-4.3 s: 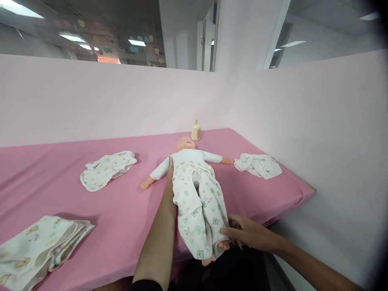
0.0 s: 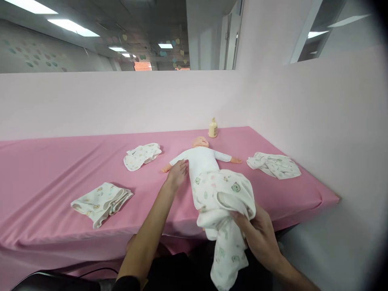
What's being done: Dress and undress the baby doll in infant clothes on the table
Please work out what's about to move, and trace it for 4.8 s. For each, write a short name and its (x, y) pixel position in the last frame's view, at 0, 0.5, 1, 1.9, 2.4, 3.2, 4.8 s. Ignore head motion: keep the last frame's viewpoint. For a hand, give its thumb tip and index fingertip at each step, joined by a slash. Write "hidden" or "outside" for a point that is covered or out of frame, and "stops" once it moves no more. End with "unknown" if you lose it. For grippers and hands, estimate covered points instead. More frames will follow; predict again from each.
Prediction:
white baby pants with green print: (226, 215) (210, 194) (214, 213) (216, 201) (201, 198) (240, 261) (247, 266)
left hand: (187, 159)/(192, 159) (199, 170)/(206, 165) (204, 195)/(196, 181) (186, 166)/(175, 162) (174, 159)/(163, 151) (236, 222)/(243, 215) outside/(236, 223)
right hand: (233, 210)/(227, 199) (226, 211)/(218, 201) unknown

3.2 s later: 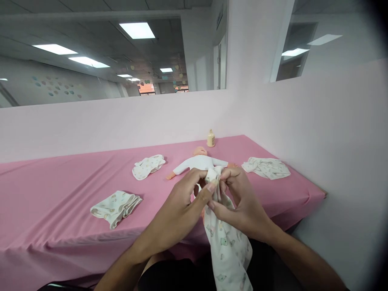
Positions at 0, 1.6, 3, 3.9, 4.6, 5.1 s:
white baby pants with green print: (227, 230) (238, 244) (264, 167) stops
white baby shirt with yellow print: (149, 166) (149, 166) (149, 166) (152, 155) (162, 181) (164, 170)
left hand: (213, 188)/(219, 187) (233, 250)/(227, 209) (168, 181)/(171, 185) (148, 147)/(149, 151) (147, 167)/(147, 176) (130, 160)/(132, 160)
right hand: (212, 199)/(222, 185) (237, 233)/(227, 219) (244, 154)/(245, 153) (229, 159)/(231, 157) (198, 151)/(194, 152) (214, 138)/(215, 140)

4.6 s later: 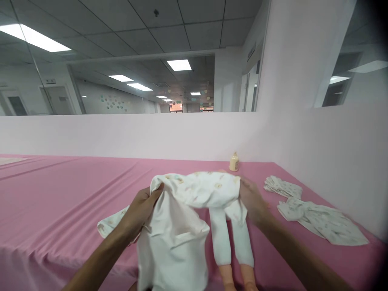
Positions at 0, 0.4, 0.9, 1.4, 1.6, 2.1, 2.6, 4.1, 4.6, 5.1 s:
white baby shirt with yellow print: (182, 218) (186, 199) (222, 194) (201, 186) (200, 187) (196, 228) (203, 231) (192, 278) (162, 241) (164, 208)
left hand: (167, 190)/(165, 201) (150, 177)/(153, 176) (216, 222)/(216, 208) (192, 168)/(196, 164) (183, 163)/(186, 157) (167, 178)/(185, 170) (170, 210)/(178, 223) (149, 235)/(150, 232) (115, 222)/(117, 219) unknown
right hand: (231, 181)/(225, 181) (251, 166)/(252, 169) (225, 151)/(232, 161) (201, 219)/(198, 204) (198, 204)/(202, 188) (188, 207)/(187, 198) (224, 203)/(216, 204) (243, 228)/(243, 238) (242, 199)/(249, 213) (205, 172)/(215, 178)

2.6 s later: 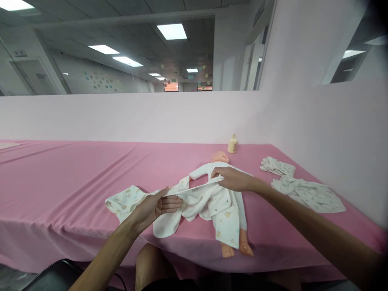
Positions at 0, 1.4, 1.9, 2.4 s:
white baby shirt with yellow print: (203, 204) (199, 236) (178, 222) (171, 197)
left hand: (171, 188)/(179, 199) (153, 209)/(154, 207) (119, 199)/(121, 196) unknown
right hand: (222, 181)/(214, 182) (240, 200)/(239, 208) (240, 176)/(246, 188) (204, 153)/(214, 158)

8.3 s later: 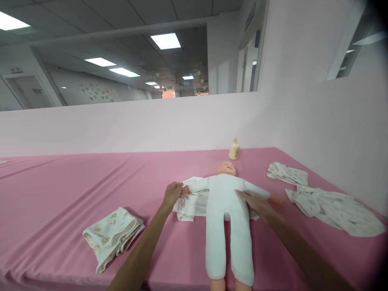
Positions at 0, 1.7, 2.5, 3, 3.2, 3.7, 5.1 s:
white baby shirt with yellow print: (197, 202) (197, 193) (197, 200) (198, 198) (199, 198) (201, 199) (242, 198)
baby doll with white cloth body: hidden (230, 194) (231, 194) (232, 194) (232, 195) (231, 194) (220, 190)
left hand: (184, 184)/(184, 187) (204, 181)/(198, 185) (195, 186)/(192, 197) (192, 184)/(193, 191) (194, 185)/(194, 192) (202, 192)/(199, 197) (245, 181)/(247, 176)

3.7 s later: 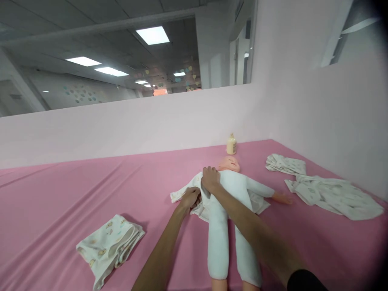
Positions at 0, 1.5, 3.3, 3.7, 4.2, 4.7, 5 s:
white baby shirt with yellow print: (202, 198) (244, 194) (250, 199) (251, 196) (249, 193) (246, 194) (243, 191)
baby doll with white cloth body: (232, 190) (224, 188) (220, 190) (215, 190) (213, 188) (218, 191) (219, 192)
left hand: (202, 191)/(199, 196) (246, 177)/(247, 171) (266, 179)/(255, 181) (257, 183)/(249, 183) (243, 185)/(244, 181) (238, 182)/(239, 181) (198, 188)/(192, 186)
right hand: (206, 175)/(204, 173) (265, 189)/(261, 186) (257, 167)/(258, 173) (260, 175)/(259, 170) (256, 177)/(257, 172) (244, 177)/(244, 172) (251, 199)/(254, 189)

